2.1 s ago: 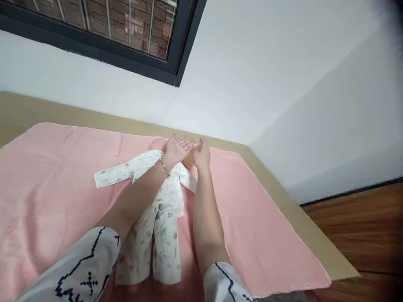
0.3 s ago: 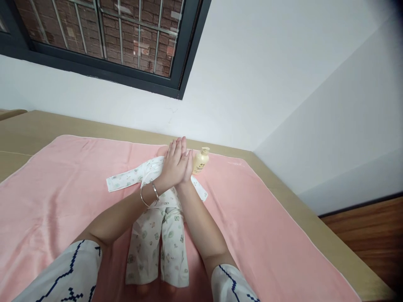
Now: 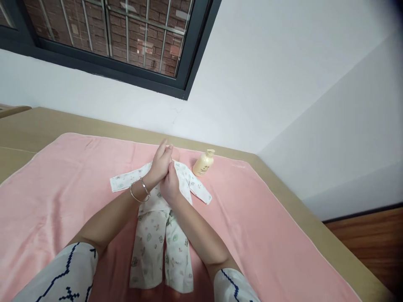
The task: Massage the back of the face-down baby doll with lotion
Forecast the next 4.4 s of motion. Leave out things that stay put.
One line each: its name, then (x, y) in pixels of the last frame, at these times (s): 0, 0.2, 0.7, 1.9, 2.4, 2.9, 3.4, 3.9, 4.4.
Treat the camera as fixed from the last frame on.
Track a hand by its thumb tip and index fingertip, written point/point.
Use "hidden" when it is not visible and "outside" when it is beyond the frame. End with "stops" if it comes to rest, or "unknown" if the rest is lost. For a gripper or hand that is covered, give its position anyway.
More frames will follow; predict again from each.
baby doll in white patterned pajamas: (162, 201) (162, 201) (162, 201) (165, 198) (161, 200) (165, 198) (166, 198) (166, 198) (169, 196)
left hand: (171, 146)/(172, 139) (177, 150)/(173, 136) (172, 158)/(173, 152) (162, 163)/(166, 165) (160, 165)/(165, 164) (159, 167)/(164, 162) (160, 163)/(164, 162) (161, 163)/(165, 161) (166, 167)/(169, 163)
right hand: (173, 160)/(165, 147) (179, 162)/(169, 146) (170, 155)/(162, 148) (167, 167)/(160, 162) (168, 173)/(161, 169) (175, 173)/(172, 169) (174, 172)/(169, 166) (168, 172)/(168, 163) (173, 168)/(171, 162)

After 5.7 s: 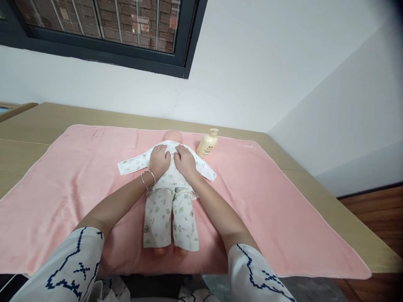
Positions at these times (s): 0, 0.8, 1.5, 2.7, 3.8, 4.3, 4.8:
left hand: (167, 151)/(168, 146) (170, 152)/(169, 146) (170, 153)/(170, 150) (170, 152)/(171, 151) (185, 146)/(189, 151) (195, 121)/(201, 128) (189, 129)/(197, 134)
right hand: (176, 152)/(175, 147) (175, 154)/(175, 148) (176, 154)/(176, 149) (176, 154)/(177, 147) (208, 138)/(208, 128) (207, 143)/(209, 129) (203, 139)/(209, 128)

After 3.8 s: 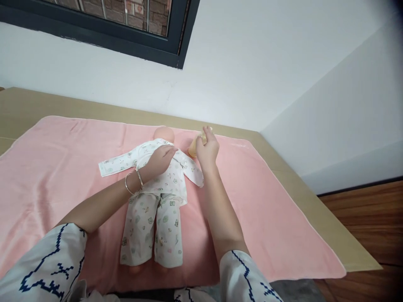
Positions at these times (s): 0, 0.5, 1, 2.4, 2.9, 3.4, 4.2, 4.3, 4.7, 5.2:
left hand: (175, 147)/(180, 152) (187, 118)/(194, 126) (180, 127)/(188, 133) (165, 178)/(183, 167) unknown

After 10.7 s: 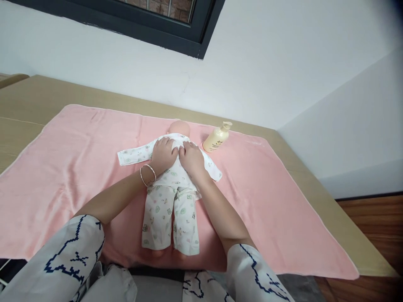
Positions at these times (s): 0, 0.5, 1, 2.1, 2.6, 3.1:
right hand: (183, 147)/(181, 145) (182, 147)/(183, 144) (183, 146)/(182, 144) (181, 148)/(180, 138) (184, 147)/(180, 136) (170, 182)/(173, 174)

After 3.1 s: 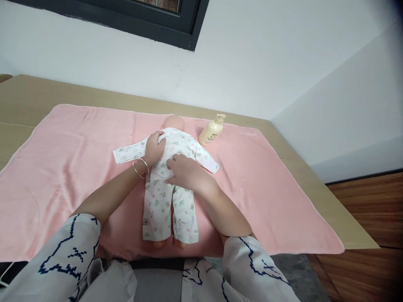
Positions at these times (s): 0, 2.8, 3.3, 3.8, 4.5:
baby doll in white patterned pajamas: (170, 169) (174, 178) stops
left hand: (164, 139)/(166, 134) (152, 136)/(156, 136) (154, 131)/(158, 130) (200, 106)/(209, 111) (200, 109)/(210, 114)

